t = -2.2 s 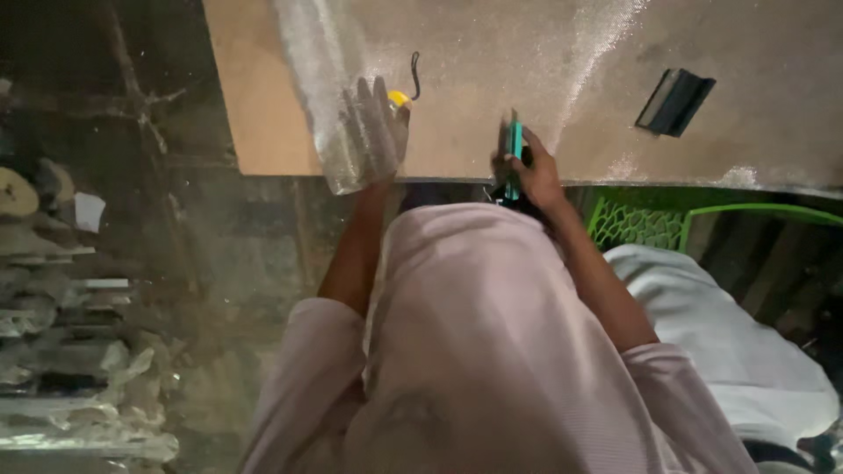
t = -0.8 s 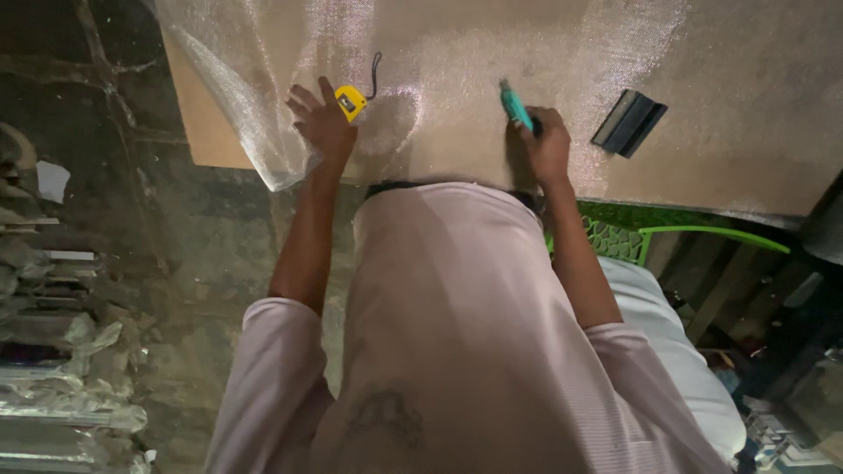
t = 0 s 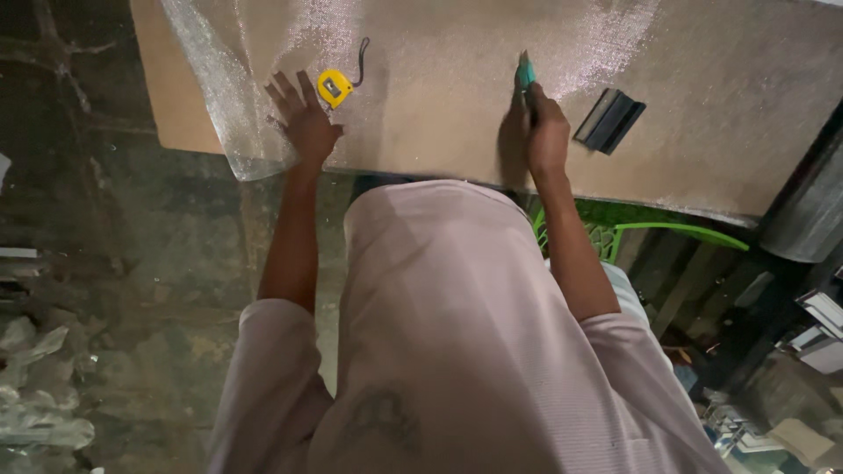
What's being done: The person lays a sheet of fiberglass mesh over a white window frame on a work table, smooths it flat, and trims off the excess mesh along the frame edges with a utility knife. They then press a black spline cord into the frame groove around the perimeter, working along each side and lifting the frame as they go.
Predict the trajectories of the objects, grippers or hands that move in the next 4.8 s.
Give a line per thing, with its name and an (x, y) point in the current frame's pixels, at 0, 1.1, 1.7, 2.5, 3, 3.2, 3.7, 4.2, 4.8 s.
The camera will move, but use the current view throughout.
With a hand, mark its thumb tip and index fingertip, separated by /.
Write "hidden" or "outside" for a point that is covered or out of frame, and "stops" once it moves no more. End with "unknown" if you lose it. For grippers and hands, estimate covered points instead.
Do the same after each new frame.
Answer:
teal utility knife: (527, 82) (523, 78) (538, 119) (543, 115) (543, 114) (543, 112) (544, 106) stops
fiberglass mesh sheet: (474, 72) (608, 7) stops
right hand: (527, 105)/(532, 75) (525, 78)/(522, 70) (528, 136)/(552, 107) (529, 124)/(553, 101) (528, 123)/(554, 98) (529, 122)/(554, 98) (530, 114)/(554, 96) stops

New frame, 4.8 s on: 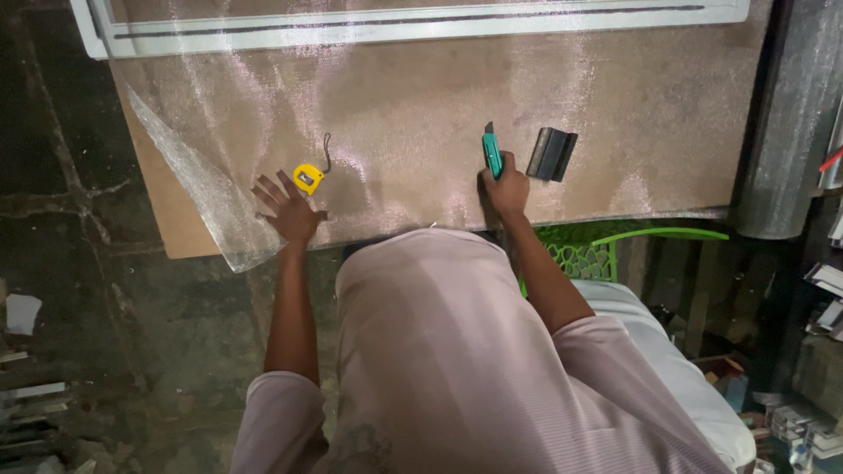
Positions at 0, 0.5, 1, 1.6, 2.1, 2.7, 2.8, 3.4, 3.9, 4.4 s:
fiberglass mesh sheet: (435, 79) (435, 79) (435, 79) (435, 79) (435, 79) (435, 79) (435, 79) (435, 79) outside outside
left hand: (337, 210)/(272, 159) (337, 208)/(272, 158) (333, 216)/(277, 167) (325, 221)/(279, 175) (384, 172)/(373, 135) (377, 180)/(367, 142) (375, 185)/(365, 149) (372, 189)/(360, 156) (376, 172)/(353, 145) (374, 187)/(359, 153)
right hand: (480, 160)/(498, 144) (480, 161)/(497, 144) (477, 172)/(492, 152) (490, 127)/(502, 124) (497, 28)/(508, 4) (507, 27)/(508, 24) (503, 33)/(507, 26) (499, 38)/(505, 31) (322, 194)/(288, 174) (431, 34)/outside

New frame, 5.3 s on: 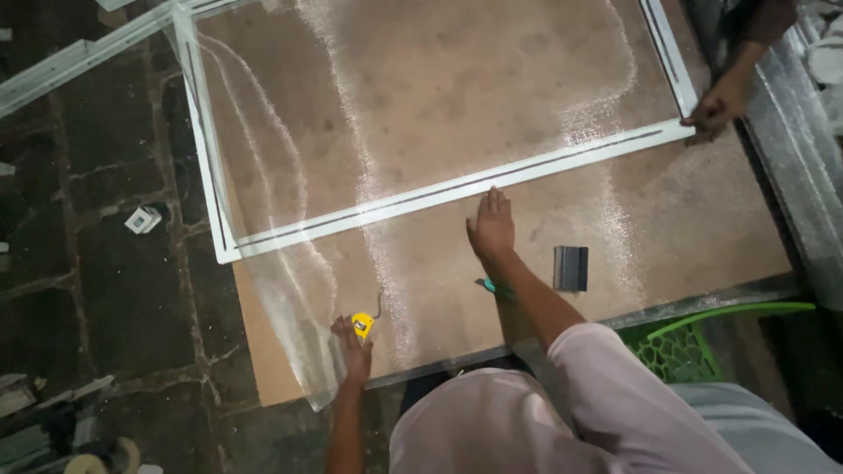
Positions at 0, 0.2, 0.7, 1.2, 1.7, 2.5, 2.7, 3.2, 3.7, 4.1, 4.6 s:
yellow tape measure: (361, 324) (361, 324) (361, 324) (361, 324) (361, 324) (413, 329) (423, 328) (541, 420) (510, 415) (501, 396) (504, 394)
fiberglass mesh sheet: (454, 138) (385, 248) stops
left hand: (377, 327)/(346, 299) (374, 334)/(341, 302) (373, 335)/(341, 307) (371, 340)/(342, 310) (369, 341)/(351, 311) (414, 325)/(414, 308) (415, 325)/(419, 309) (385, 314)/(387, 308) (423, 318)/(413, 291) stops
right hand: (465, 215)/(485, 188) (460, 221)/(483, 193) (472, 229)/(485, 206) (477, 231)/(486, 222) (482, 233)/(489, 225) (406, 338)/(406, 306) (417, 341)/(417, 314) (510, 409)/(520, 415) (501, 401)/(499, 405) (494, 382)/(494, 381) (497, 382)/(493, 379)

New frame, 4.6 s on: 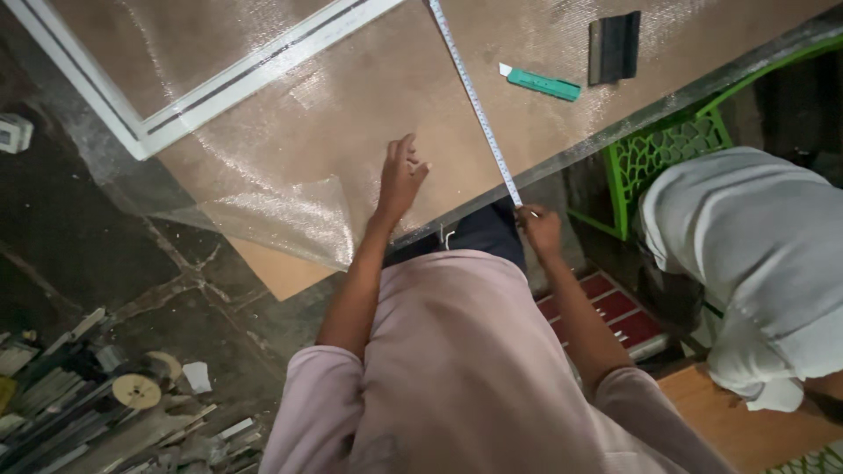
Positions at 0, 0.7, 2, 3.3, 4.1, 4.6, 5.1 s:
teal utility knife: (540, 83) (540, 83) (540, 83) (540, 83) (539, 87) (657, 36) outside
yellow tape measure: (529, 216) (529, 217) (510, 203) hidden (310, 243) stops
fiberglass mesh sheet: (389, 59) (389, 59) (389, 59) outside outside outside outside
left hand: (432, 163)/(416, 127) (432, 165)/(416, 127) (427, 164)/(410, 138) (358, 244)/(330, 229) (374, 139)/(336, 126) outside outside
right hand: (522, 206)/(515, 204) (519, 206)/(518, 208) (496, 192)/(495, 198) (333, 283)/(336, 279) (497, 102)/(497, 88) (687, 2)/(671, 2) outside

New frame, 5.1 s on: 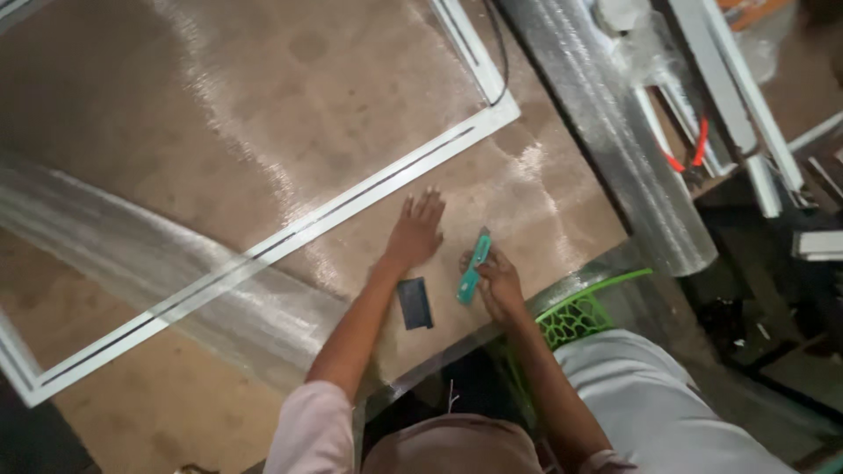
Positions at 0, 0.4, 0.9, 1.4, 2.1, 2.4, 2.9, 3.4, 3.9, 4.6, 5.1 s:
teal utility knife: (474, 267) (491, 246) (429, 335) (486, 306) (488, 139) (485, 145) (482, 144) (484, 144) (484, 144) (486, 141) (399, 223)
fiberglass mesh sheet: (290, 198) (312, 185) (292, 174) (257, 189) (310, 181) stops
left hand: (444, 234)/(444, 199) (307, 324)/(294, 308) (161, 406)/(133, 404) (196, 373)/(175, 340) (283, 345)/(257, 323) (281, 348)/(254, 325) (281, 349)/(254, 327) (280, 350)/(253, 327) (281, 347)/(254, 326) (282, 349)/(256, 325) (291, 341)/(263, 318)
right hand: (481, 258)/(479, 241) (488, 238)/(484, 229) (406, 336)/(408, 316) (480, 306)/(481, 288) (498, 123)/(487, 122) (496, 128)/(483, 131) (494, 130)/(480, 134) (495, 130)/(479, 136) (497, 126)/(483, 130) (499, 122)/(491, 120) (406, 220)/(384, 227)

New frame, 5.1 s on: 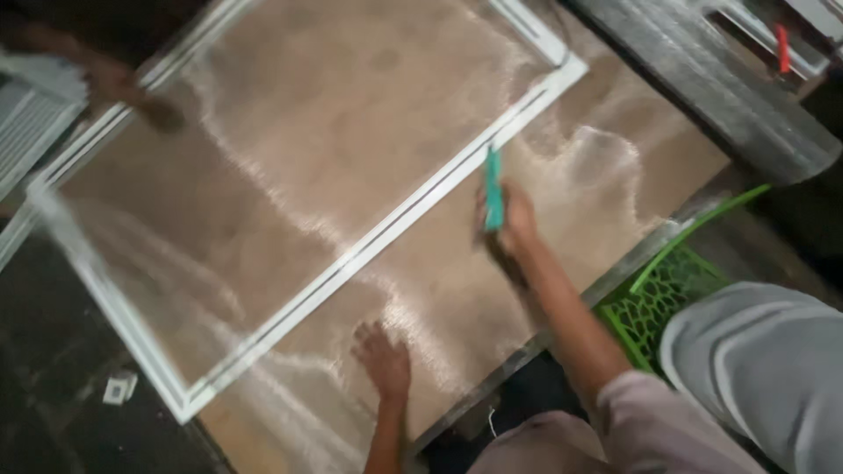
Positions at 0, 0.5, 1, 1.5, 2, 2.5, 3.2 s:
teal utility knife: (493, 187) (372, 349) (298, 368) (237, 437) (241, 448) (291, 455) (328, 320)
fiberglass mesh sheet: (389, 204) (389, 204) (389, 204) (389, 204) (323, 267) (341, 237) (336, 224)
left hand: (400, 334)/(371, 315) outside outside outside (179, 368)/(197, 365) (197, 398)/(205, 392) (360, 296)/(373, 285)
right hand: (502, 177)/(482, 189) (377, 364)/(377, 364) (296, 382)/(301, 369) (236, 450)/(242, 427) (239, 464)/(248, 447) (272, 457)/(283, 448) (311, 327)/(326, 323)

